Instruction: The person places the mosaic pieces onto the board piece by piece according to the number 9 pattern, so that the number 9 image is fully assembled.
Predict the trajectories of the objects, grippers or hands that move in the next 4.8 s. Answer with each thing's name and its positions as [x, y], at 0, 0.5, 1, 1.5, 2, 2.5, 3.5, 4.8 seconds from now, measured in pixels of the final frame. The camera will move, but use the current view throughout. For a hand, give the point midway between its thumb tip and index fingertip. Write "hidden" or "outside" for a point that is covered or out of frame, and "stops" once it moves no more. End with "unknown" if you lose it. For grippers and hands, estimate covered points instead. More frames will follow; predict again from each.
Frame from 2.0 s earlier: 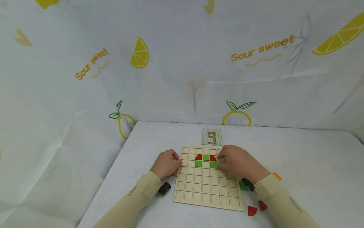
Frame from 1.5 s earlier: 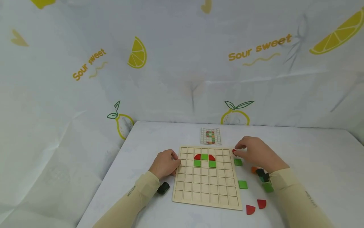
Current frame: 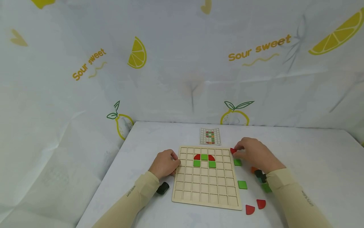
red quarter-circle tile: [233, 151] [220, 155] [206, 162] [197, 168] stops
right hand: [238, 155] [226, 160] [212, 167] [203, 173] [203, 173] [203, 174] [222, 164] [245, 164]

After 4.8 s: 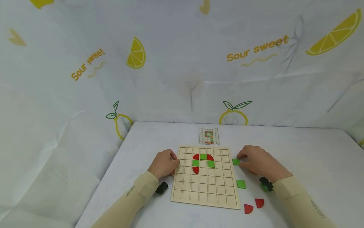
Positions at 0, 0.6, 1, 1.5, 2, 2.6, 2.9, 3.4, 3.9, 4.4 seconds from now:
green square tile: [236, 161] [237, 160] [233, 158] [215, 162] [205, 168] stops
right hand: [244, 164] [244, 162] [240, 162] [222, 164] [212, 171] [211, 173] [211, 173] [209, 173] [204, 174] [235, 175]

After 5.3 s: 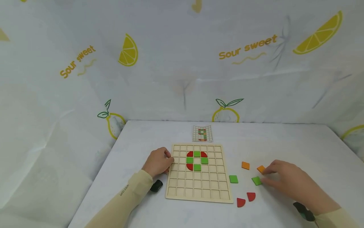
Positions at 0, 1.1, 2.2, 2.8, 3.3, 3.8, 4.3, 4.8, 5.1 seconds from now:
orange square tile: [262, 170] [256, 165] [206, 167] stops
right hand: [268, 180] [264, 168] [213, 171] [213, 170] [213, 170] [227, 167] [242, 181] [241, 182] [244, 178]

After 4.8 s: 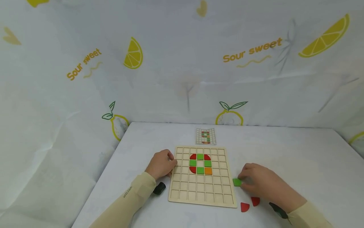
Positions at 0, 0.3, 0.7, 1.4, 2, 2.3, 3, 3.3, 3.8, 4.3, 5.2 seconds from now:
green square tile: [237, 182] [239, 179] [228, 174] [210, 175] [209, 178] stops
right hand: [245, 186] [247, 182] [235, 179] [217, 180] [216, 181] [216, 181] [217, 181] [224, 179] [260, 187] [268, 188] [261, 185]

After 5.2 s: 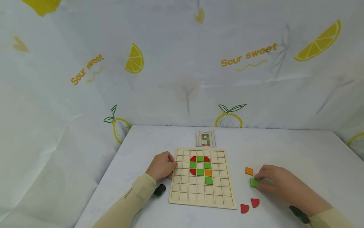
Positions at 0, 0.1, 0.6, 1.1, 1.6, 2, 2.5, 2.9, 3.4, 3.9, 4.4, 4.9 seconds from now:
green square tile: [254, 182] [249, 180] [228, 176] [215, 181] [210, 187] stops
right hand: [260, 187] [255, 185] [234, 181] [221, 186] [215, 192] [215, 193] [215, 193] [215, 194] [215, 194] [216, 193] [242, 191] [260, 206]

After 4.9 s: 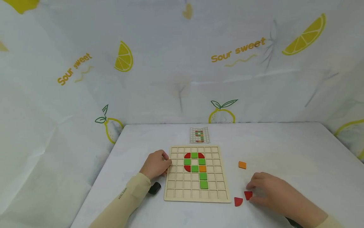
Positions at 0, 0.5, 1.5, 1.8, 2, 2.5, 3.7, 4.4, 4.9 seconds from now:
red quarter-circle tile: [249, 195] [248, 193] [227, 185] [214, 185] [208, 189] [204, 191] stops
right hand: [253, 198] [252, 198] [230, 190] [217, 191] [212, 193] [209, 195] stops

